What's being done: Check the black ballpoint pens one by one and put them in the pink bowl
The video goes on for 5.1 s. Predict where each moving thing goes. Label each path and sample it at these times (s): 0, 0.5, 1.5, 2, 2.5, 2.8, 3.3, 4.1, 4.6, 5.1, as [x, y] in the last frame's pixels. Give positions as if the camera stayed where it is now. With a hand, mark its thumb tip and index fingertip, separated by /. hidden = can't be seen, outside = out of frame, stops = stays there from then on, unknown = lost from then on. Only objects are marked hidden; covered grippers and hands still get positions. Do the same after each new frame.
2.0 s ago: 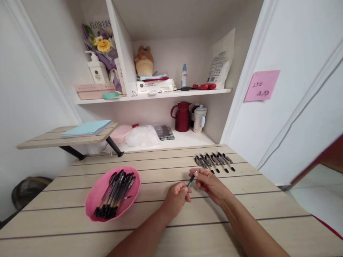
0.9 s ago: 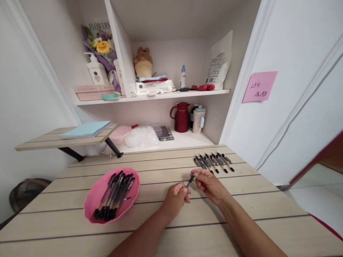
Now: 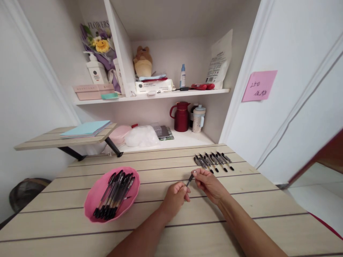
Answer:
black ballpoint pen: [188, 183] [184, 180] [189, 183] [189, 185] [188, 185] [187, 185] [170, 170] [107, 191] hidden hidden
black ballpoint pen: [201, 163] [201, 163] [201, 163] [201, 163] [201, 163] [201, 163] [201, 163] [201, 163] [200, 163] [173, 179]
clear and black pen cap: [196, 160] [196, 160] [205, 166] [199, 171] [193, 174] [192, 175] [176, 164] hidden hidden hidden
left hand: [187, 188]/[189, 193] [184, 184]/[186, 189] [188, 189]/[190, 194] [187, 191]/[190, 195] [187, 190]/[190, 194] [186, 189]/[190, 192] [163, 177]/[166, 174] [108, 188]/[108, 189] [170, 190]/[172, 190] [178, 177]/[179, 180]
right hand: [193, 174]/[194, 176] [199, 160]/[199, 162] [205, 166]/[206, 165] [198, 170]/[200, 169] [191, 176]/[191, 176] [192, 174]/[192, 177] [188, 185]/[192, 191] [187, 185]/[189, 190] [206, 173]/[205, 174] [184, 186]/[188, 195]

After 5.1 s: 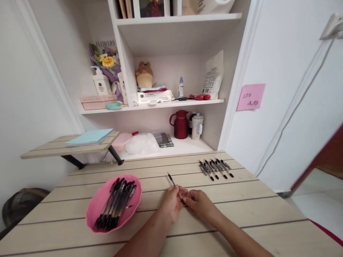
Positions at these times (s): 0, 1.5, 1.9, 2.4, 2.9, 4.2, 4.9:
black ballpoint pen: [175, 187] [185, 186] [185, 186] [185, 185] [185, 186] [184, 184] [181, 182]
left hand: [179, 184]/[181, 188] [186, 191]/[188, 188] [186, 191]/[189, 190] [186, 190]/[189, 189] [186, 191]/[189, 189] [186, 190]/[189, 189] [184, 187]/[186, 186]
right hand: [186, 194]/[190, 203] [189, 169]/[189, 170] [187, 171]/[189, 176] [188, 172]/[186, 174] [189, 172]/[190, 175] [188, 172]/[187, 172] [197, 167]/[197, 167]

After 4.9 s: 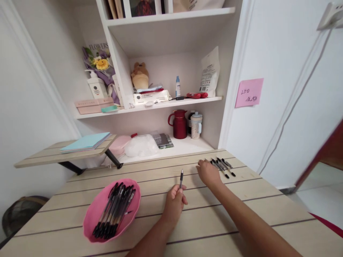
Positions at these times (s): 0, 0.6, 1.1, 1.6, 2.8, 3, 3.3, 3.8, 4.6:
black ballpoint pen: [181, 185] [181, 185] [184, 186] [184, 187] [182, 183] [157, 176] [112, 188] [107, 207] hidden
clear and black pen cap: [199, 165] [191, 173] [191, 162] [186, 172] [186, 175] [164, 168] [116, 181] hidden hidden
left hand: [183, 189]/[186, 189] [183, 190]/[186, 189] [185, 192]/[188, 192] [186, 193]/[189, 191] [180, 189]/[181, 189] [155, 185]/[156, 183] [111, 195]/[112, 198] [106, 208]/[108, 208] [167, 203]/[170, 204]
right hand: [197, 168]/[197, 168] [195, 178]/[193, 177] [191, 165]/[191, 163] [184, 177]/[184, 170] [194, 190]/[197, 195] [199, 200]/[200, 204] [199, 202]/[198, 204] [198, 203]/[198, 205] [209, 184]/[210, 186]

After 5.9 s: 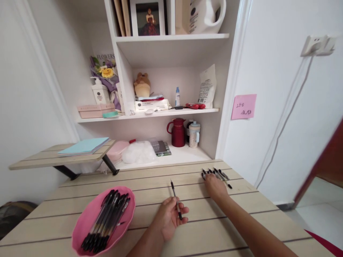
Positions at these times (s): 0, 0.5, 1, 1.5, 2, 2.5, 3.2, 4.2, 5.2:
black ballpoint pen: [176, 201] [177, 201] [182, 203] [184, 199] stops
clear and black pen cap: [204, 176] [200, 178] [193, 182] [192, 180] stops
left hand: [177, 198]/[177, 200] [178, 198]/[178, 201] [182, 202]/[183, 206] [184, 205]/[185, 208] stops

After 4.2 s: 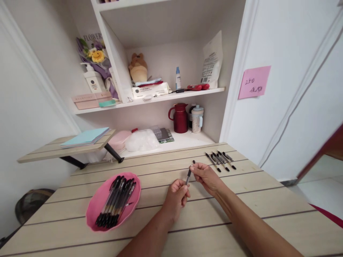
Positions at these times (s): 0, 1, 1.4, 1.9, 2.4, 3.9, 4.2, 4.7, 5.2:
black ballpoint pen: [187, 181] [187, 181] [187, 181] [184, 179] [185, 180] [184, 181] [183, 181] [183, 183] [115, 176]
clear and black pen cap: [194, 162] [194, 162] [194, 162] [195, 163] [196, 159] [186, 170] [185, 170] [184, 172] [119, 168]
left hand: [188, 186]/[187, 187] [189, 186]/[187, 187] [188, 186]/[187, 187] [185, 184]/[185, 187] [186, 184]/[186, 187] [186, 185]/[184, 187] [184, 183]/[185, 185] [184, 184]/[183, 182] [117, 182]/[118, 176]
right hand: [190, 168]/[193, 171] [191, 166]/[190, 168] [191, 166]/[190, 168] [198, 165]/[197, 163] [197, 158]/[196, 157] [184, 170]/[184, 168] [183, 170]/[182, 169] [196, 183]/[198, 188] [196, 186]/[198, 188]

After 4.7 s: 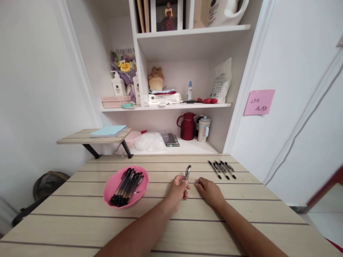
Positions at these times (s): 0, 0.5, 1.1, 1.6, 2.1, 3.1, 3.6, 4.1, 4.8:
black ballpoint pen: [186, 180] [129, 166] [121, 180] hidden hidden hidden hidden hidden hidden
black ballpoint pen: [214, 169] [214, 169] [214, 169] [214, 169] [214, 169] [185, 182] [188, 184] [190, 179] [191, 180]
clear and black pen cap: [188, 171] [134, 159] hidden hidden hidden hidden hidden hidden hidden
left hand: [188, 181]/[187, 180] [130, 170]/[132, 166] [120, 180]/[122, 177] [128, 174]/[124, 180] unknown
right hand: [198, 184]/[199, 188] [198, 187]/[199, 189] [198, 185]/[197, 187] [198, 184]/[197, 185] [207, 178]/[207, 180] [214, 176]/[216, 179] [220, 172]/[219, 173] [198, 163]/[197, 163] [198, 161]/[197, 162]

